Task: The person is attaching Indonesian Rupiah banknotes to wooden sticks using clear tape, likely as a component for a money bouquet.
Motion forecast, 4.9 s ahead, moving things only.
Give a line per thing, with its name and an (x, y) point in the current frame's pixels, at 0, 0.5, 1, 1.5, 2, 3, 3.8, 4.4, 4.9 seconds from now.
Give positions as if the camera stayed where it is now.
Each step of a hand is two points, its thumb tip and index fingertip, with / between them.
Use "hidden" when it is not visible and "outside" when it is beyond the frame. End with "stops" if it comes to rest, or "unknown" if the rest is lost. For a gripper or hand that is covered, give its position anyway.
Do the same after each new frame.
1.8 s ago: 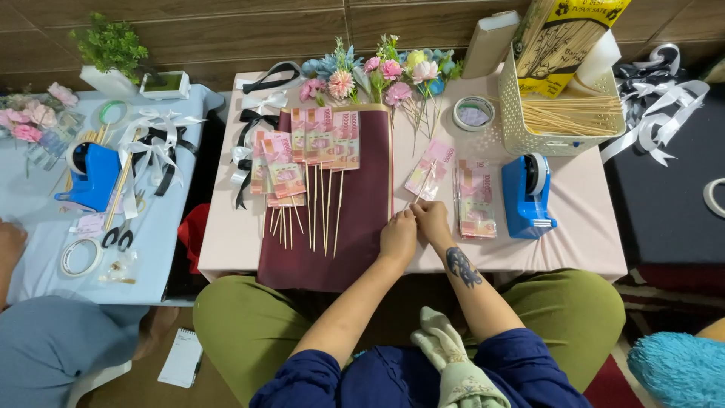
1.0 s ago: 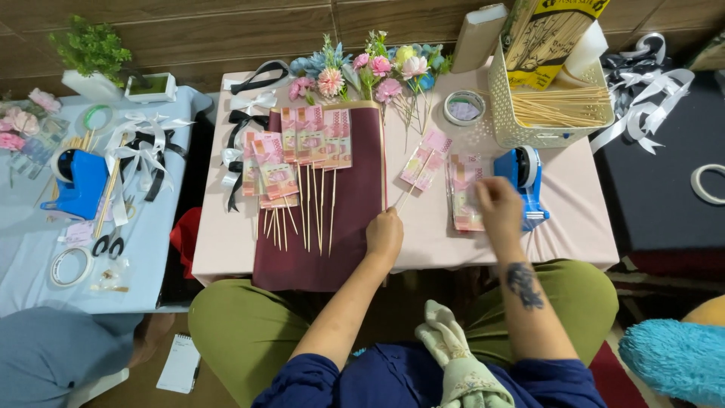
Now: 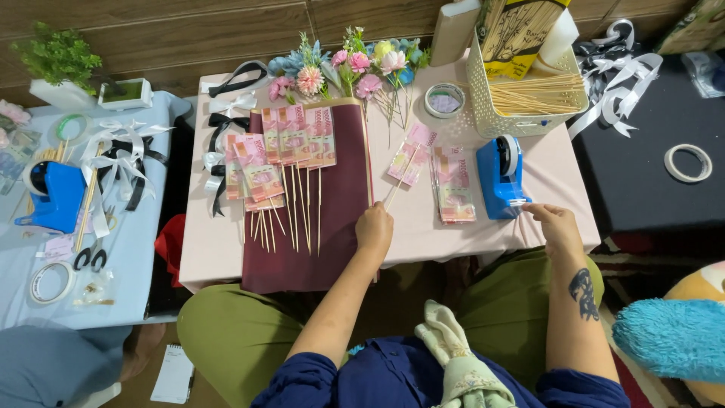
piece of clear tape: (520, 206) (521, 213) (434, 209) (388, 206) (384, 205) (387, 203) (385, 203) hidden hidden
right hand: (524, 202)/(529, 206) (522, 210)/(526, 214) (433, 211)/(434, 213) (389, 206)/(391, 207) (386, 206)/(392, 208) (393, 206)/(393, 207) (394, 197)/(390, 205) (391, 205)/(389, 208) (394, 206)/(392, 207)

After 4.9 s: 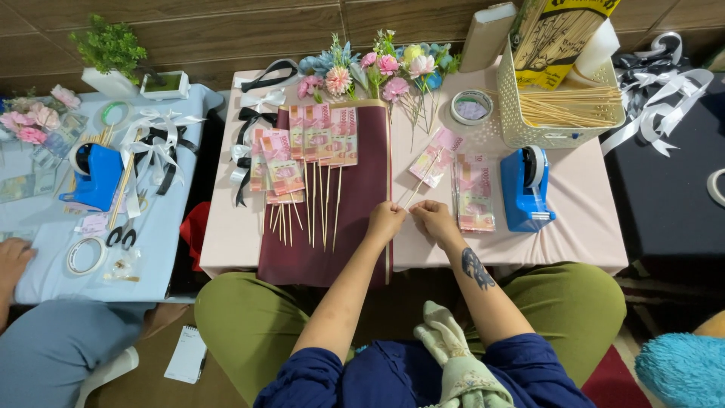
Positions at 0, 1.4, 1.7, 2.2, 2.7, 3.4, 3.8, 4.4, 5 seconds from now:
pink banknote on a long wooden stick: (433, 162) (440, 162) (431, 162) (438, 147) (431, 143) (402, 130) (414, 143) (410, 144) (406, 146)
left hand: (402, 216)/(404, 219) (409, 216)/(401, 216) (401, 214)/(394, 214) (407, 215)/(408, 219) (405, 230)/(404, 230) (395, 231)/(396, 230) (384, 229)/(383, 228) stops
right hand: (414, 212)/(412, 212) (403, 198)/(408, 211) (401, 204)/(403, 210) (406, 202)/(404, 209) (405, 206)/(407, 212) (397, 205)/(393, 208) (421, 177)/(414, 175) (397, 196)/(391, 192) (395, 199)/(389, 200)

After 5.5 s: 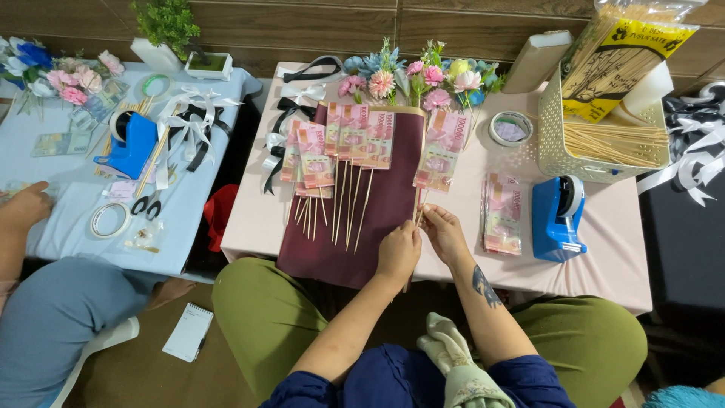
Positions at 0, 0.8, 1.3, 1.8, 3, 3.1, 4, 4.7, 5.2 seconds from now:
pink banknote on a long wooden stick: (441, 154) (427, 153) (397, 146) (400, 147) (384, 136) stops
bunch of pink banknotes on sticks: (339, 154) (332, 147) (315, 142) (322, 147) stops
pink banknote in a clear sleeve: (503, 213) (503, 213) (503, 213) (503, 213) (504, 215) (503, 215) (451, 204) (452, 190) (453, 187)
left hand: (416, 234)/(413, 236) (356, 183)/(355, 166) (341, 177)/(339, 160) (392, 196)/(384, 192) (377, 185)/(369, 183) (378, 185)/(369, 183) (444, 235)/(449, 220) (437, 218)/(443, 202) (432, 216)/(442, 201)
right hand: (426, 207)/(419, 209) (418, 205)/(416, 214) (388, 189)/(390, 200) (459, 207)/(466, 213) (500, 245)/(500, 241) (502, 243)/(504, 240) (623, 152)/(624, 153) (654, 153)/(655, 158) (656, 153)/(657, 151)

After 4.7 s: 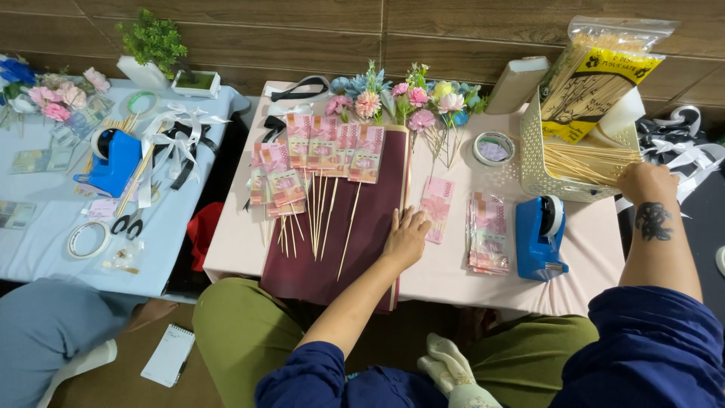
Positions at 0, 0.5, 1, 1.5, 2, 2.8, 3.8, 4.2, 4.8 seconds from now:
wooden skewer: hidden hidden (538, 216) (462, 250) (427, 235) (429, 236) (433, 233) stops
piece of clear tape: hidden hidden hidden hidden hidden (559, 270) (521, 277) (462, 197) (442, 190)
left hand: (420, 238)/(427, 222) (416, 236)/(426, 221) (457, 232)/(463, 219) (454, 268)/(456, 264) (423, 241)/(426, 243) stops
right hand: (625, 177)/(627, 182) (628, 177)/(629, 176) (597, 177)/(597, 178) (488, 214)/(489, 209) (569, 266)/(566, 263) (574, 268)/(569, 272) (524, 281)/(523, 282) (466, 198)/(465, 198) (447, 193)/(446, 193)

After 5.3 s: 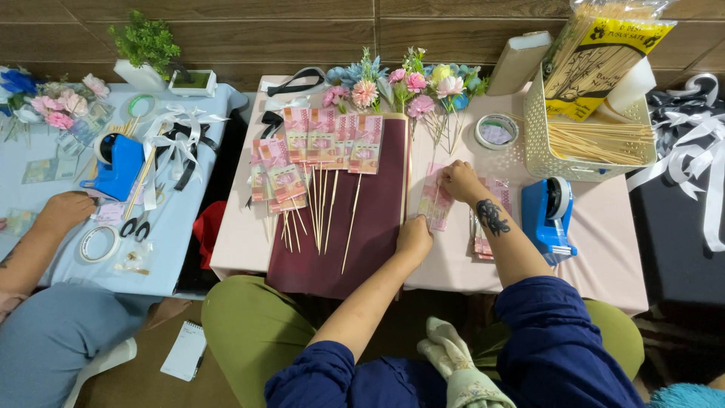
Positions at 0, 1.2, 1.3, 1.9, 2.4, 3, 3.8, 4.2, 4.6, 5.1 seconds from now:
piece of clear tape: hidden hidden hidden (565, 251) (564, 258) (455, 229) (425, 222) (426, 222) (429, 222) hidden
left hand: (426, 233)/(425, 232) (424, 244)/(422, 241) (423, 243)/(420, 241) (425, 244)/(423, 247) (423, 245)/(422, 247) (424, 246)/(423, 247) (421, 246)/(420, 243) (423, 244)/(425, 228) (422, 245)/(426, 225) (418, 245)/(418, 242)
right hand: (443, 183)/(443, 180) (471, 193)/(465, 183) (544, 209)/(545, 206) (576, 249)/(570, 248) (578, 262)/(570, 264) (461, 233)/(459, 231) (432, 225)/(430, 222) (435, 227)/(434, 225) (444, 231)/(435, 226) (625, 159)/(625, 156)

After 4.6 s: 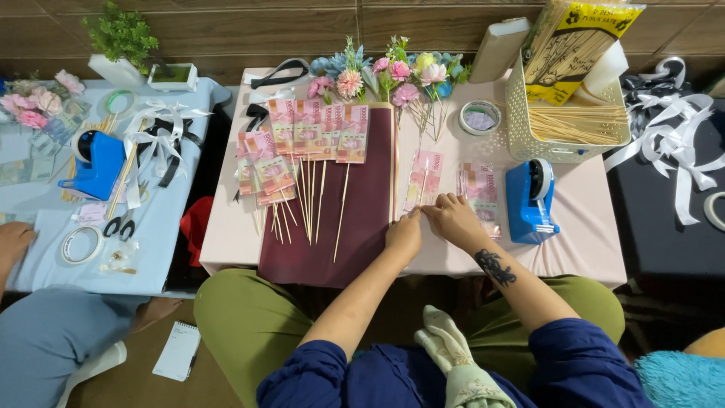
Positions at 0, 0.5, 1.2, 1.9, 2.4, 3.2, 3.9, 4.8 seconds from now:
pink banknote in a clear sleeve: (425, 181) (425, 182) (434, 178) (436, 163) (430, 154) (429, 137) (432, 144) (453, 137)
wooden skewer: (418, 209) (418, 209) (431, 210) (433, 194) (428, 188) (429, 173) (430, 178) (439, 172)
wooden skewer: hidden hidden hidden hidden hidden (432, 246) (423, 255) (416, 245)
left hand: (413, 229)/(416, 211) (409, 230)/(409, 227) (428, 239)/(432, 230) (430, 226)/(435, 216) (425, 223)/(429, 213) (429, 202)/(429, 197) (428, 210)/(430, 207) (426, 219)/(424, 220)
right hand: (434, 215)/(425, 210) (605, 137)/(605, 134) (589, 133)/(590, 132) (562, 116)/(567, 119) (610, 117)/(613, 119) (435, 231)/(436, 234) (435, 200)/(424, 198) (435, 195)/(430, 195)

